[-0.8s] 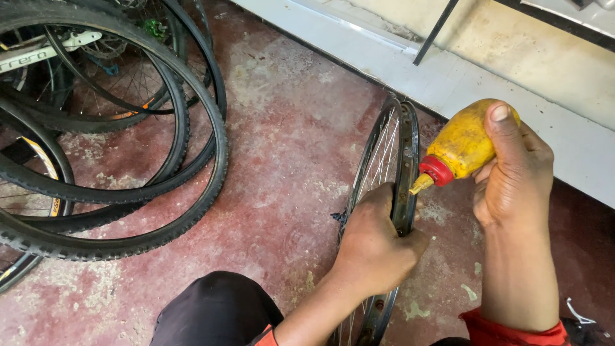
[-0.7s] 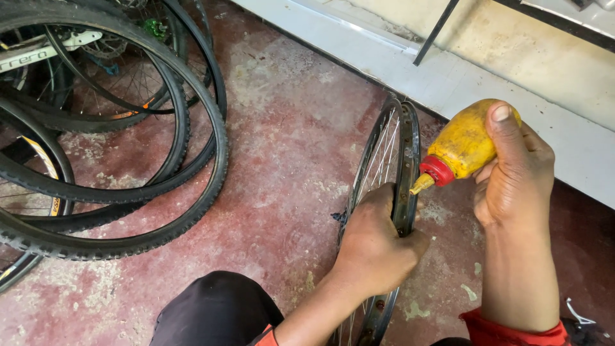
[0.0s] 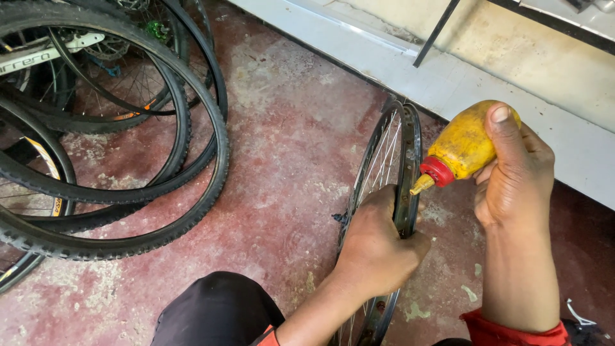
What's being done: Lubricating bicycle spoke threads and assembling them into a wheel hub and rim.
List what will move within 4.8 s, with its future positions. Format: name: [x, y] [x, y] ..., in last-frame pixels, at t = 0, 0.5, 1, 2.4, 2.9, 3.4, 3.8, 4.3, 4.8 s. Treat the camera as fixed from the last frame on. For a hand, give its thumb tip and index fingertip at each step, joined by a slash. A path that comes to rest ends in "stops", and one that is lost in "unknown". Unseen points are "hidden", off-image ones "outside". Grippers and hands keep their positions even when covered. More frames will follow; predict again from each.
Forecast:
left hand: [414, 236]/[406, 224] [420, 232]/[411, 222] [424, 247]/[428, 219] [441, 235]/[426, 208] [430, 223]/[414, 198] [427, 221]/[416, 196] [427, 222]/[414, 194] [427, 222]/[417, 188] [428, 223]/[417, 190]
right hand: [497, 112]/[485, 117] [498, 111]/[484, 117] [514, 102]/[483, 115] [506, 103]/[476, 115] [491, 109]/[469, 119] [494, 110]/[473, 119] [493, 110]/[474, 124] [496, 109]/[480, 122] [498, 110]/[479, 120]

